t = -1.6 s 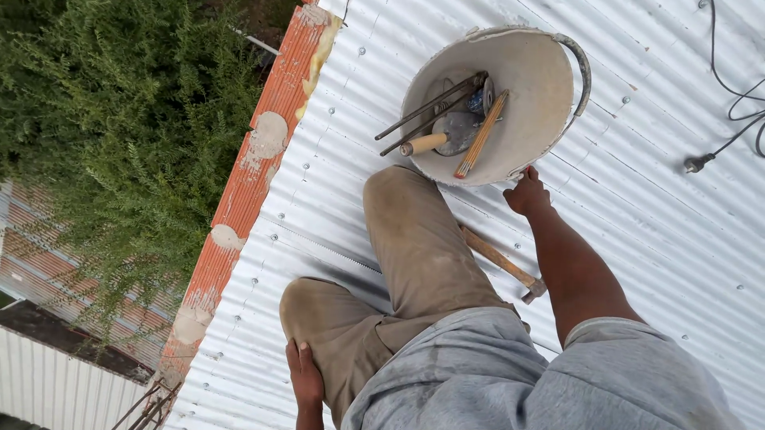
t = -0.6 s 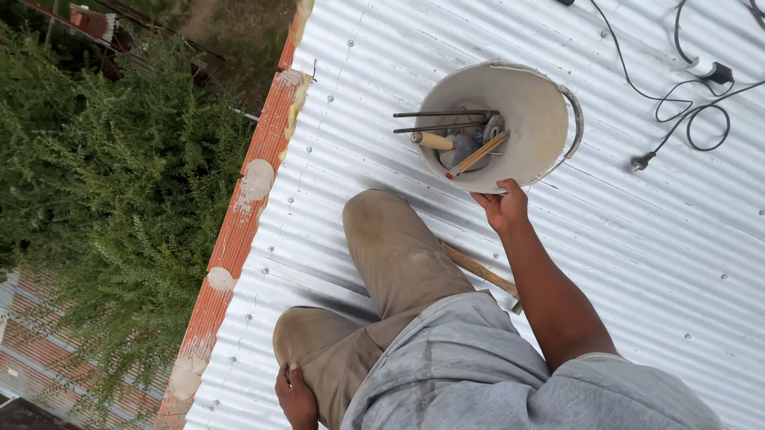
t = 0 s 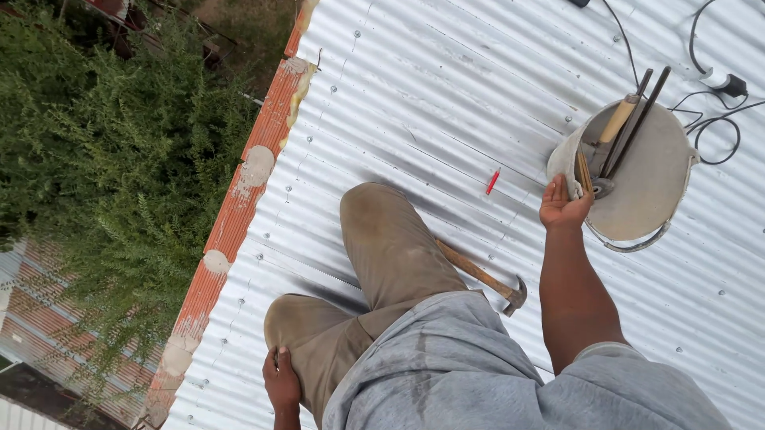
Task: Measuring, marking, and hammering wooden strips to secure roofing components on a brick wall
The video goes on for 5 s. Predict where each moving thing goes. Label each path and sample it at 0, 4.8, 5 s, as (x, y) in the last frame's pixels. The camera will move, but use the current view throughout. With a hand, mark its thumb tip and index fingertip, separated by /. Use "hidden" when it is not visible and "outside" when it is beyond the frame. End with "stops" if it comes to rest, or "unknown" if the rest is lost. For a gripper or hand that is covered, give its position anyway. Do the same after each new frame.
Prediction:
grey bucket with tools: (624, 170) (598, 151) (598, 151)
long pale wooden strip: hidden (361, 273) (330, 289)
left hand: (281, 351)/(275, 348) (279, 416)/(266, 413) (273, 404)/(263, 393)

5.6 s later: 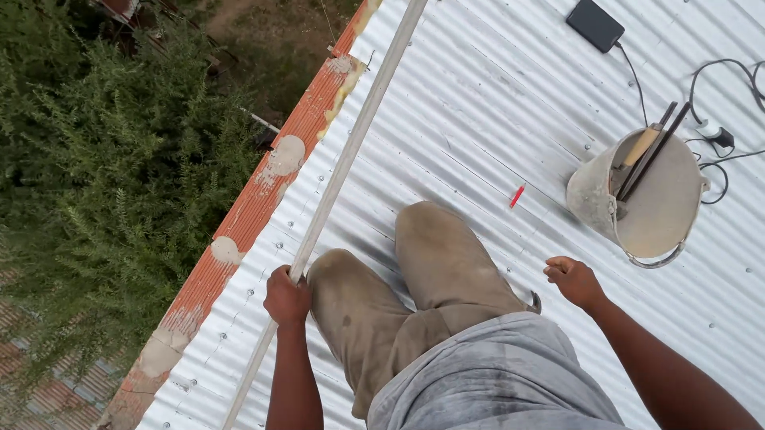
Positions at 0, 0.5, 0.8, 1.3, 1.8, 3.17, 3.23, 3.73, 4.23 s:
long pale wooden strip: (323, 209) (334, 181) (339, 170) (325, 198) stops
claw hammer with wooden handle: (530, 301) (530, 301) (505, 276) (536, 262) (465, 145) hidden hidden hidden hidden
left hand: (302, 282)/(291, 272) (308, 258)/(287, 251) (315, 261)/(288, 253) (304, 328)/(285, 326) (296, 324)/(280, 327) (283, 245)/(236, 267) unknown
right hand: (545, 274)/(545, 266) (564, 340)/(562, 338) (512, 289)/(517, 289) (538, 255)/(529, 262) (467, 175)/(461, 163) (395, 158)/(406, 136) (408, 164)/(420, 142) (369, 205)/(383, 183) (349, 223)/(350, 199)

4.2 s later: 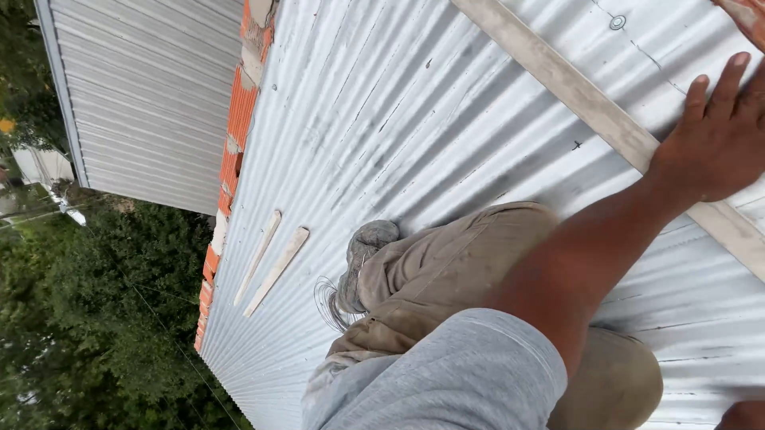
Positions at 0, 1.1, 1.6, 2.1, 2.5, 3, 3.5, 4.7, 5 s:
right hand: (671, 291)/(725, 313) outside outside outside outside outside outside outside outside

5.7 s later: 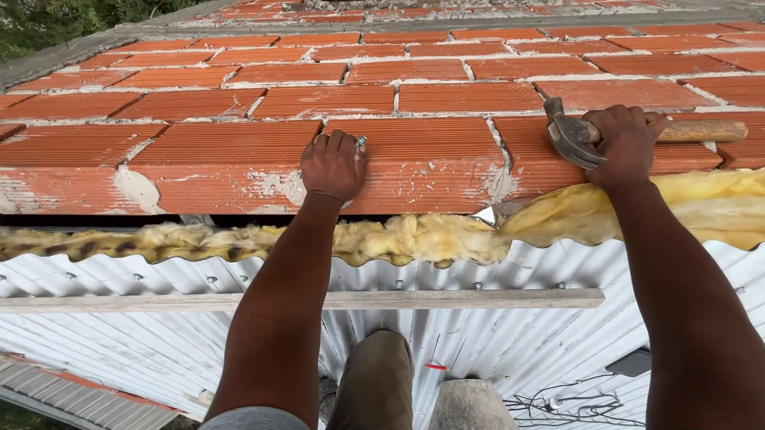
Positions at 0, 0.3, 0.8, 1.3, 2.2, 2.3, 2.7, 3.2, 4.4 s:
claw hammer with wooden handle: (639, 130) (652, 122) (649, 121) (646, 124) (640, 125) (641, 123) (643, 123) (648, 118) (650, 119)
metal roofing screw: (361, 143) (358, 142) (361, 144) (362, 148) (358, 145) (357, 146) (357, 146) (355, 146) (466, 129)
left hand: (361, 148)/(350, 145) (360, 146)/(349, 144) (363, 147)/(350, 146) (362, 150)/(353, 148) (360, 146)/(349, 145) (358, 149)/(347, 147) (360, 147)/(348, 147) (357, 146)/(346, 148) (479, 133)/(460, 144)
right hand: (585, 146)/(582, 126) (596, 133)/(595, 119) (597, 137)/(594, 118) (593, 135)/(594, 118) (592, 135)/(589, 117) (595, 140)/(588, 115) (590, 132)/(589, 115) (592, 130)/(593, 113) (597, 136)/(596, 114)

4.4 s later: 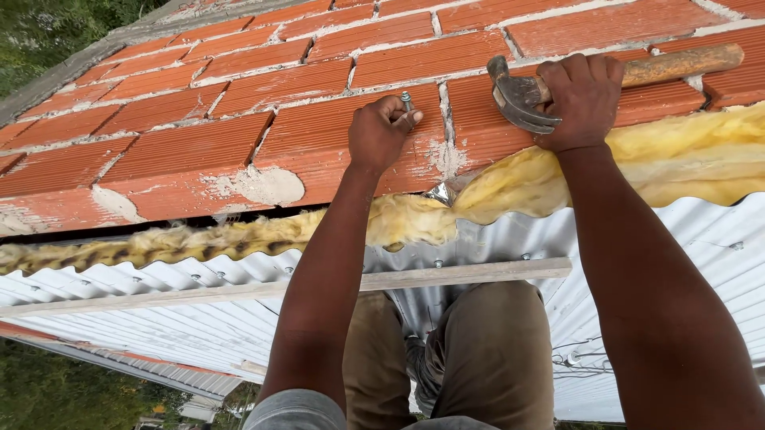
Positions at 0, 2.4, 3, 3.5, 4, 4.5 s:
claw hammer with wooden handle: (610, 75) hidden (525, 67) (540, 66) (557, 65) hidden
left hand: (421, 111)/(404, 123) (409, 112)/(392, 126) (410, 114)/(395, 126) (413, 114)/(396, 130) (416, 118)/(400, 133) (415, 107)/(387, 130)

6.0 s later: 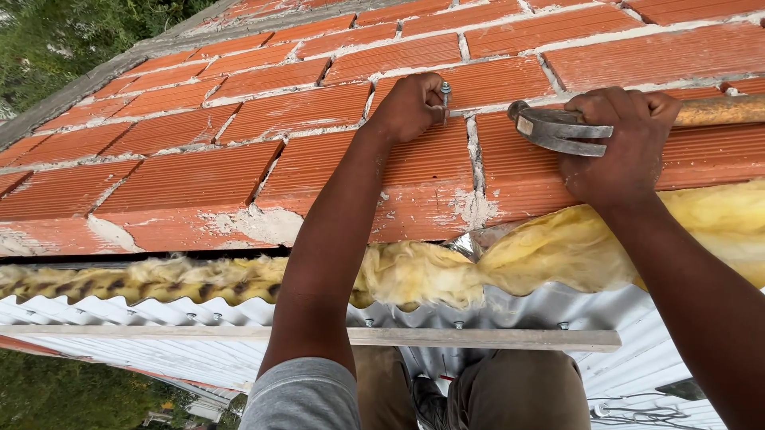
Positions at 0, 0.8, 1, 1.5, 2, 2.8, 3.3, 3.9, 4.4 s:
claw hammer with wooden handle: (651, 116) (670, 113) (652, 117) (610, 48) (592, 51) (588, 54) (599, 40) (573, 90) (593, 44)
metal roofing screw: (445, 100) (481, 104) (477, 104) (469, 109) (469, 111) (469, 119) (467, 99) (467, 127) (467, 125)
left hand: (446, 114)/(445, 107) (479, 118)/(476, 113) (475, 121)/(471, 116) (464, 127)/(468, 122) (464, 127)/(470, 121) (464, 135)/(459, 130) (472, 112)/(471, 108) (465, 134)/(463, 128) (460, 136)/(458, 133)
right hand: (571, 149)/(566, 118) (566, 146)/(568, 114) (562, 148)/(560, 116) (554, 64)/(558, 2) (551, 72)/(554, 16) (547, 77)/(554, 31) (561, 51)/outside (542, 102)/(532, 55) (558, 64)/(559, 5)

